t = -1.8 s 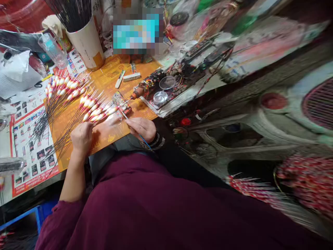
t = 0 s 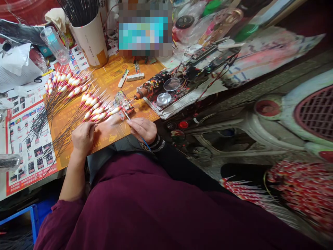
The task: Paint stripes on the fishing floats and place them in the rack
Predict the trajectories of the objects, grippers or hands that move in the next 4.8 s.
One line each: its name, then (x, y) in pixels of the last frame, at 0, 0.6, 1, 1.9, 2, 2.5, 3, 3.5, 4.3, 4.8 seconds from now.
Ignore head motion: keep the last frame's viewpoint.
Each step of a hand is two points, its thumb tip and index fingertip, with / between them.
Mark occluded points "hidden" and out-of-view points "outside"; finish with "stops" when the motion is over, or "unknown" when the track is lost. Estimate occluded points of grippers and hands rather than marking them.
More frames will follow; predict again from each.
thin blue paintbrush: (138, 131) (122, 145) (121, 144) (120, 144) (121, 143) (120, 144) (123, 145) (126, 148) (137, 141) (141, 130)
red and white fishing float: (114, 110) (116, 112) (116, 113) (116, 113) (116, 113) (117, 113) (117, 113) (102, 118) hidden hidden
left hand: (96, 125)/(96, 126) (97, 126)/(97, 127) (98, 126)/(97, 128) (98, 126)/(98, 128) (98, 126)/(98, 128) (98, 127)/(98, 128) (97, 126)/(98, 127) (80, 131)/(82, 131) (85, 130)/(85, 131) (90, 125)/(89, 126)
right hand: (131, 128)/(126, 123) (116, 141)/(109, 136) (115, 140)/(108, 136) (115, 140)/(108, 135) (115, 140)/(108, 135) (115, 140)/(108, 135) (117, 143)/(111, 138) (119, 144)/(111, 141) (128, 138)/(121, 132) (135, 126)/(128, 121)

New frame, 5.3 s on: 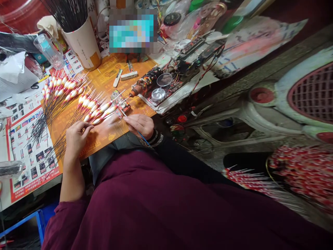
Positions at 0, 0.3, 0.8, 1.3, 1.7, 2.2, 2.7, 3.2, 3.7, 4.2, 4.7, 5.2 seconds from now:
thin blue paintbrush: (135, 128) (135, 128) (135, 129) (120, 142) (119, 142) (119, 141) (121, 141) (121, 141) (121, 142) (124, 144) (137, 138) (206, 98)
red and white fishing float: (110, 110) (110, 110) (110, 111) (112, 112) (114, 112) (114, 112) (114, 112) (113, 112) (114, 112) (100, 119) hidden hidden
left hand: (92, 126)/(92, 128) (92, 126)/(92, 128) (92, 127)/(92, 129) (94, 128)/(93, 129) (94, 128)/(94, 130) (94, 128)/(94, 130) (94, 129)/(94, 130) (93, 129)/(94, 131) (94, 128)/(94, 130) (78, 126)/(81, 126) (71, 122)/(71, 122) (70, 124)/(70, 125)
right hand: (128, 126)/(122, 120) (128, 127)/(122, 120) (129, 127)/(123, 120) (114, 139)/(107, 137) (114, 139)/(107, 136) (113, 139)/(106, 135) (115, 139)/(108, 135) (115, 139)/(109, 134) (115, 139)/(108, 136) (118, 142)/(110, 139) (128, 135)/(120, 131) (185, 92)/(175, 93)

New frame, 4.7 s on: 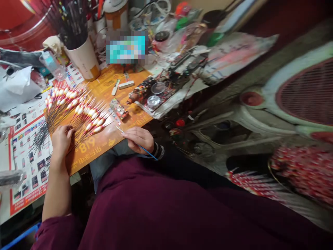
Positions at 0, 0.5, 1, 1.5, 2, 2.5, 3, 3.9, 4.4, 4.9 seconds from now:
thin blue paintbrush: (137, 143) (199, 104) (181, 95) (198, 95) (208, 97) (214, 107) (149, 141) (135, 134) stops
left hand: (74, 129)/(73, 129) (73, 131)/(72, 132) (74, 132)/(74, 133) (78, 136)/(77, 136) (78, 136)/(78, 135) (80, 137)/(79, 138) (86, 136)/(86, 137) (92, 133)/(92, 134) stops
right hand: (128, 140)/(121, 136) (179, 99)/(170, 100) (164, 96)/(159, 100) (176, 94)/(169, 99) (184, 95)/(175, 97) (188, 103)/(177, 104) (139, 138)/(131, 134) (128, 131)/(122, 127) stops

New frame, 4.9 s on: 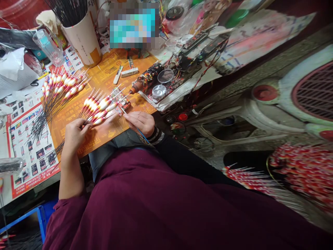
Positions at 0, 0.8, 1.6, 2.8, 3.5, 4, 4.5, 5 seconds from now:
thin blue paintbrush: (136, 126) (120, 138) (119, 137) (119, 137) (121, 138) (120, 138) (124, 143) (104, 166)
red and white fishing float: (112, 107) (113, 108) (114, 108) (114, 108) (115, 108) (115, 107) (113, 109) (114, 114)
left hand: (91, 124)/(91, 126) (92, 126)/(92, 127) (92, 126)/(92, 127) (92, 126)/(93, 127) (92, 126)/(93, 127) (92, 126)/(92, 127) (86, 131)/(87, 131) (72, 153)/(72, 152)
right hand: (127, 122)/(122, 118) (114, 136)/(108, 133) (114, 135)/(107, 131) (114, 135)/(107, 131) (115, 135)/(109, 131) (114, 135)/(107, 130) (116, 140)/(109, 138) (98, 167)/(89, 168)

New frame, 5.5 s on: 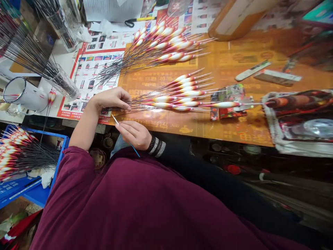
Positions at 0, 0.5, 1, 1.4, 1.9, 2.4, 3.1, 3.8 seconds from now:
thin blue paintbrush: (126, 137) (122, 134) (122, 134) (121, 133) (124, 137) (183, 144) (316, 141) (281, 142)
red and white fishing float: (226, 105) (221, 106) (221, 106) (222, 105) (222, 104) (228, 91) hidden hidden
small bunch of red and white fishing floats: hidden hidden hidden hidden hidden (160, 81) (123, 101) (123, 109)
left hand: (130, 111)/(126, 110) (131, 112)/(124, 110) (130, 111)/(124, 110) (130, 112)/(126, 111) (130, 109)/(125, 110) (130, 98)/(125, 99) (106, 117)/(100, 114) (106, 125)/(102, 122)
right hand: (122, 136)/(115, 129) (120, 131)/(111, 124) (120, 131)/(111, 124) (119, 130)/(111, 123) (120, 135)/(112, 128) (171, 138)/(166, 129) (318, 117)/(264, 109) (272, 124)/(240, 115)

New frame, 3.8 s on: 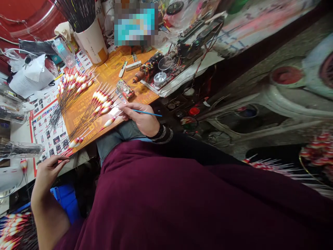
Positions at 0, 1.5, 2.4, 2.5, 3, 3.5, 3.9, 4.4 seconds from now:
thin blue paintbrush: (138, 111) (134, 117) (133, 119) (133, 119) (132, 119) (132, 120) (123, 112) (119, 117)
small bunch of red and white fishing floats: (76, 142) (83, 142) (85, 142) (85, 142) (86, 143) (85, 143) (65, 163) (17, 217)
left hand: (68, 161)/(68, 160) (76, 159)/(76, 158) (77, 159)/(77, 158) (77, 159)/(77, 158) (78, 159)/(78, 158) (78, 160)/(79, 159) (60, 189)/(61, 189) outside
right hand: (123, 109)/(119, 109) (116, 121)/(121, 116) (115, 122)/(121, 117) (115, 122)/(122, 117) (115, 122)/(121, 118) (115, 123)/(120, 118) (111, 114)/(113, 110) (109, 120)/(110, 115)

